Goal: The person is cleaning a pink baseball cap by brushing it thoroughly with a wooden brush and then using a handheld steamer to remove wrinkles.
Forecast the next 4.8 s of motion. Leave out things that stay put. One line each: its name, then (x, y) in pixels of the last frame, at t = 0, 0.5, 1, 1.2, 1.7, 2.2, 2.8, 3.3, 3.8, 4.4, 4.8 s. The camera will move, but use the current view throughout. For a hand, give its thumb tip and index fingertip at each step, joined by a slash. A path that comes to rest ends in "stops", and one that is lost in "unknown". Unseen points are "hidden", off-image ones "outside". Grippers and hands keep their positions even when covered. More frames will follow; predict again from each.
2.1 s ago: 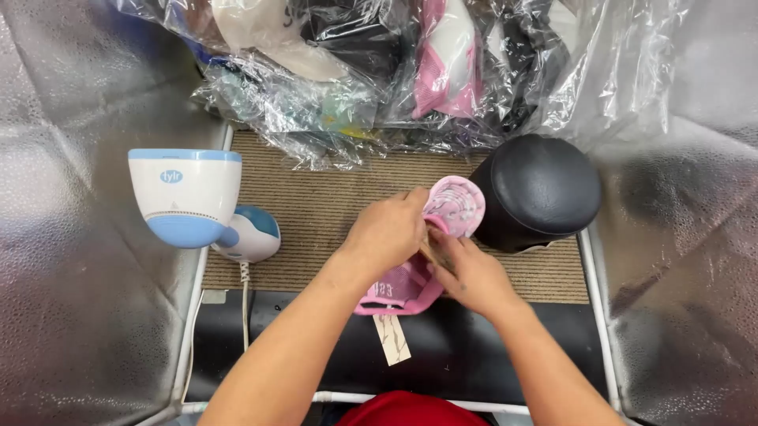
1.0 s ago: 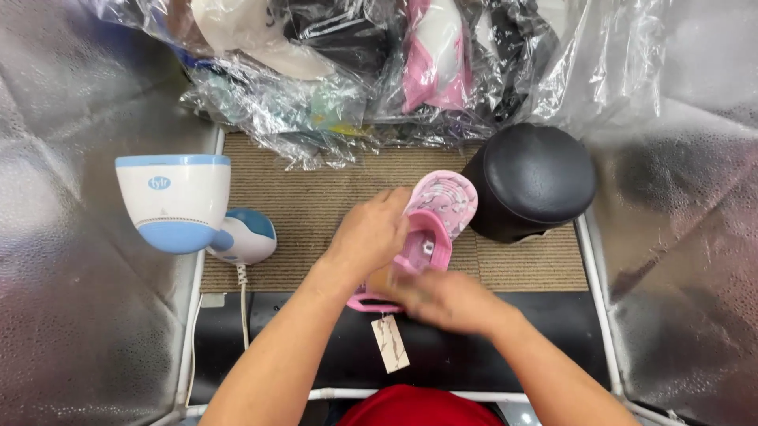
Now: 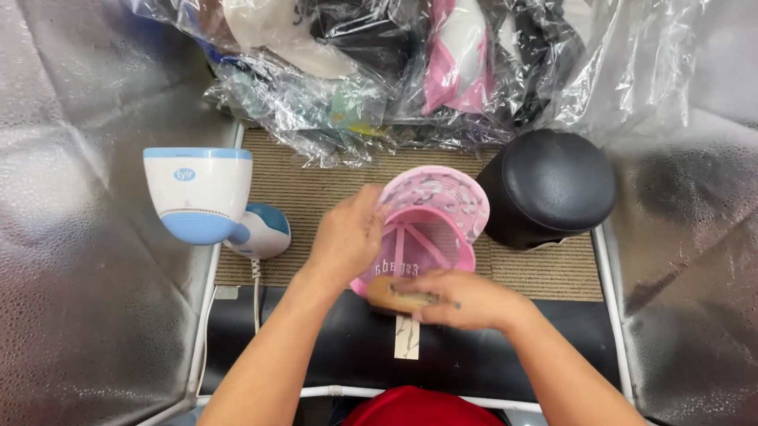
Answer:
pink and white baseball cap: (426, 234) (401, 237) (367, 248) (376, 259) (388, 269) (376, 266) (381, 257) (413, 243) (410, 267) (408, 273) (429, 258)
wooden brush: (405, 296) (417, 252) (377, 261) (424, 226) (421, 242) (424, 288) (410, 255) (360, 291) (407, 208) (412, 201) (366, 294)
left hand: (380, 213)/(382, 199) (350, 224)/(341, 221) (352, 309)/(350, 298) (351, 315)/(349, 302) (361, 324)/(359, 307) (348, 320)/(346, 299) (372, 318)/(383, 312) (382, 322)/(387, 304) (378, 319)/(381, 301) (379, 323)/(380, 303) (381, 322)/(385, 309)
right hand: (417, 315)/(398, 290) (430, 290)/(421, 251) (387, 291)/(383, 261) (423, 252)/(423, 225) (425, 267)/(410, 228) (437, 315)/(415, 275) (411, 278)/(420, 246) (389, 321)/(368, 271) (407, 239)/(425, 200) (409, 246)/(423, 214) (395, 312)/(379, 272)

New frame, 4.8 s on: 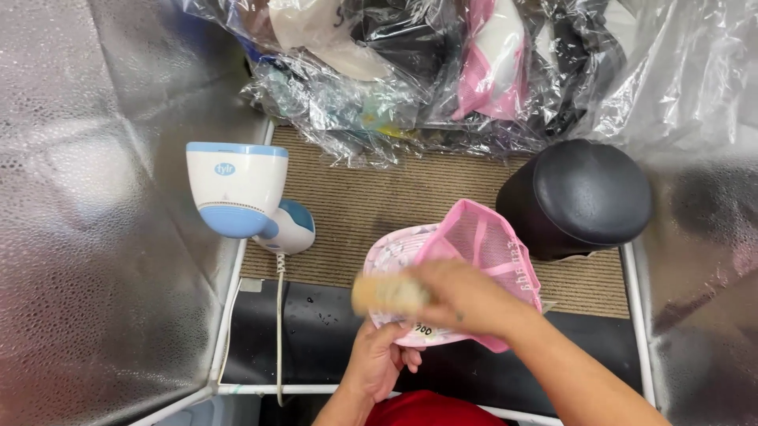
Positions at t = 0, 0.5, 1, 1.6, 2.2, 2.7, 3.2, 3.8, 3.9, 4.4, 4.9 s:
pink and white baseball cap: (456, 263) (439, 279) (439, 282) (439, 288) (400, 234) (405, 240) (413, 250) (425, 255) (420, 251) (411, 248) (419, 263)
wooden brush: (392, 295) (434, 220) (407, 236) (431, 245) (477, 265) (503, 245) (484, 255) (501, 239) (493, 250) (533, 261) (473, 267)
left hand: (405, 324)/(409, 311) (401, 329)/(402, 309) (400, 328)/(400, 306) (378, 314)/(364, 266) (396, 291)/(385, 270) (400, 310)/(391, 274) (400, 315)/(400, 288) (405, 324)/(402, 295) (401, 320)/(400, 295) (393, 314)/(396, 292) (393, 323)/(398, 304)
right hand: (421, 314)/(406, 274) (436, 250)/(455, 219) (418, 260)/(440, 248) (436, 277)/(444, 235) (460, 300)/(481, 260) (476, 267)/(503, 243) (471, 281)/(486, 250) (482, 263)/(503, 232) (471, 279)/(493, 241) (501, 285)/(529, 253) (457, 283)/(439, 248)

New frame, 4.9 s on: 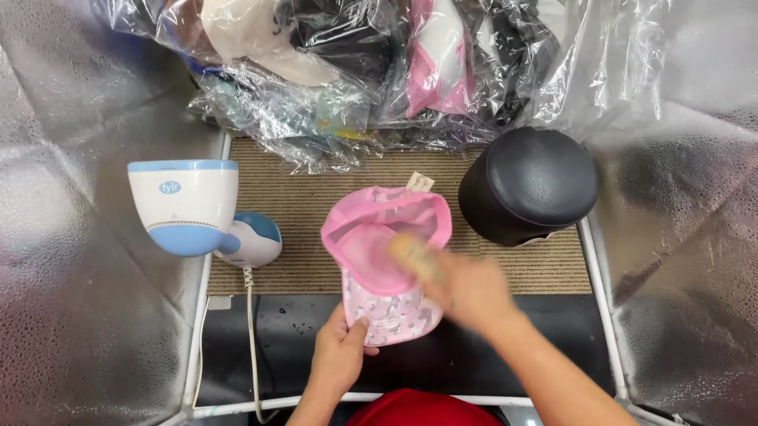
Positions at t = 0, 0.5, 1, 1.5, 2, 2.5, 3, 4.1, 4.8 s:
pink and white baseball cap: (386, 260) (391, 252) (385, 248) (405, 252) (418, 258) (435, 262) (412, 246) (396, 251) (395, 254)
wooden brush: (417, 259) (406, 275) (563, 292) (555, 280) stops
white cap-shaping insert: hidden hidden hidden hidden (562, 238) (628, 246) (400, 277) (409, 248) (408, 251)
left hand: (364, 322)/(368, 302) (360, 322)/(357, 296) (356, 312)/(358, 297) (374, 312)/(374, 292) (370, 302)/(362, 286) (377, 283)/(383, 244) (352, 253)/(357, 239) (377, 218)/(376, 218) (365, 223)/(364, 222)
right hand: (422, 277)/(402, 244) (418, 299)/(425, 267) (585, 296)/(562, 298) (543, 236)/(582, 207) (584, 249)/(586, 227) (648, 297)/(666, 274) (463, 270)/(452, 257) (397, 281)/(404, 270) (381, 302)/(381, 280)

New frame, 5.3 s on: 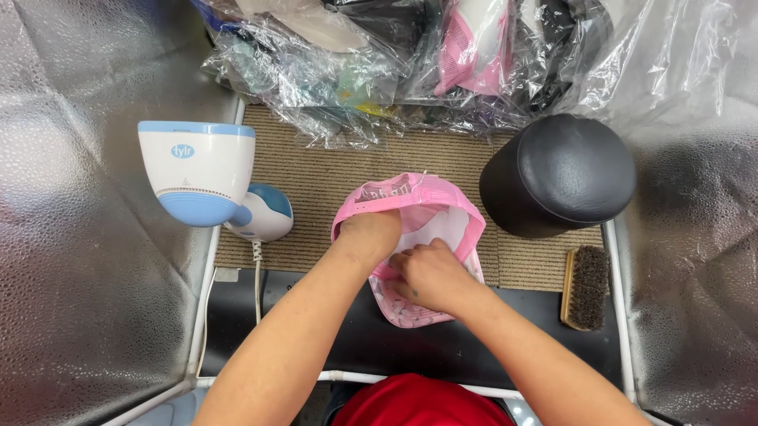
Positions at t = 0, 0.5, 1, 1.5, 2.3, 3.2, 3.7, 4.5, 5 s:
pink and white baseball cap: (412, 243) (410, 248) (417, 254) (423, 255) (422, 255) (441, 249) (521, 329) (550, 236) (457, 268)
white cap-shaping insert: (429, 234) (418, 246) (417, 252) (419, 253) (416, 256) (418, 251) hidden hidden hidden
black domed hat form: (559, 175) (559, 175) (559, 175) (559, 175) (559, 175) (559, 175) (559, 175) (557, 143) (463, 185)
left hand: (386, 212)/(385, 219) (387, 221)/(387, 196) (393, 211)/(394, 218) (394, 223)/(395, 235) (385, 266)/(378, 257) (377, 259)/(377, 236) (462, 266)/(482, 204) (516, 175)/(509, 181) (395, 223)/(401, 231)
right hand: (396, 286)/(400, 273) (448, 256)/(448, 253) (456, 276)/(446, 280) (453, 267)/(447, 264) (450, 298)/(434, 243) (451, 211)/(433, 197) (542, 333)/(523, 307) (595, 179)/(595, 153) (502, 224)/(505, 200)

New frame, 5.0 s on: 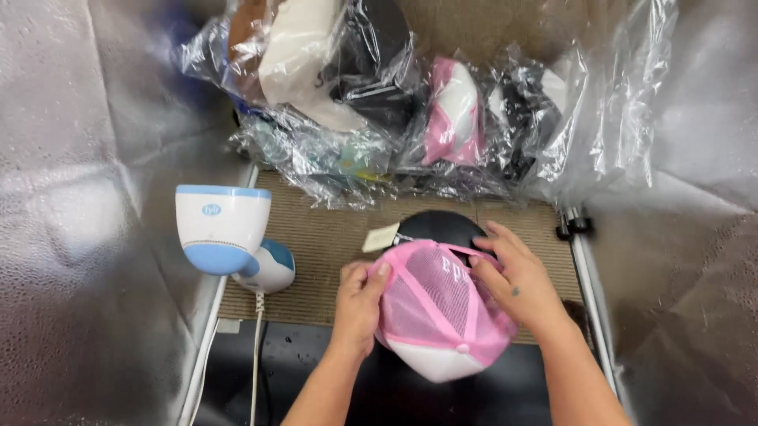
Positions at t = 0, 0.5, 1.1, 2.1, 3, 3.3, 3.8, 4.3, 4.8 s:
pink and white baseball cap: (441, 308) (451, 273) (450, 260) (443, 292) (442, 288) (436, 289) (439, 287) (439, 297) (436, 304)
left hand: (384, 269)/(390, 276) (377, 223)/(390, 240) (391, 286)/(392, 271) (396, 340)/(400, 332) (397, 217)/(395, 213) (424, 209)/(426, 212) (410, 213)/(416, 217) (409, 229)/(413, 232) (372, 273)/(380, 270)
right hand: (476, 266)/(477, 245) (467, 196)/(456, 197) (480, 187)/(471, 193) (512, 281)/(500, 258) (475, 223)/(471, 218) (465, 216)/(460, 217) (466, 217)/(459, 216) (463, 223)/(459, 226) (496, 270)/(486, 259)

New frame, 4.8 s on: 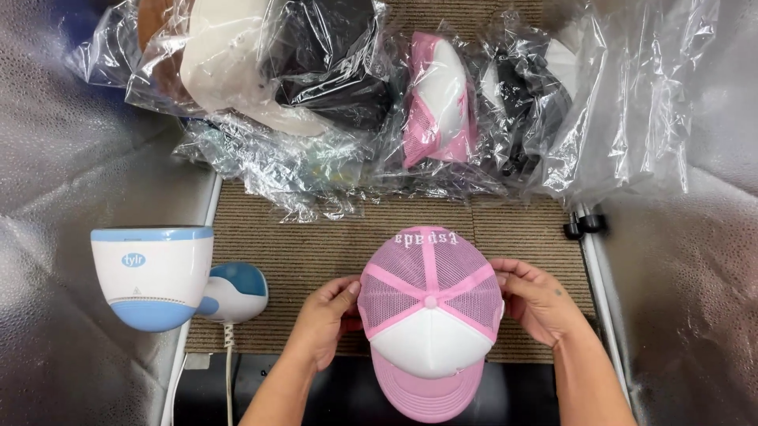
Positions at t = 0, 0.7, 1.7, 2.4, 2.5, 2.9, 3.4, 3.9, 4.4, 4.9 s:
pink and white baseball cap: (430, 319) (423, 309) (420, 306) (425, 302) (419, 302) (415, 305) (405, 311) (412, 305) (405, 314) (412, 305)
wooden brush: (576, 368) (576, 368) (576, 368) (580, 377) (573, 374) (532, 345) (351, 316) (409, 233) (325, 359) (373, 245)
left hand: (355, 286)/(367, 281) (355, 279)/(360, 276) (371, 345)/(374, 340) (428, 369)/(404, 336) (443, 366)/(422, 332) (455, 346)/(424, 324) (451, 339)/(420, 324) (450, 341)/(419, 324) (451, 347)/(420, 326) (448, 335)/(418, 313)
right hand: (500, 279)/(489, 265) (485, 270)/(485, 261) (479, 315)/(485, 298) (563, 310)/(586, 278) (565, 311)/(577, 284) (568, 368)/(550, 290) (422, 288)/(410, 252) (441, 216)/(442, 204) (422, 312)/(409, 284) (430, 232)/(427, 210)

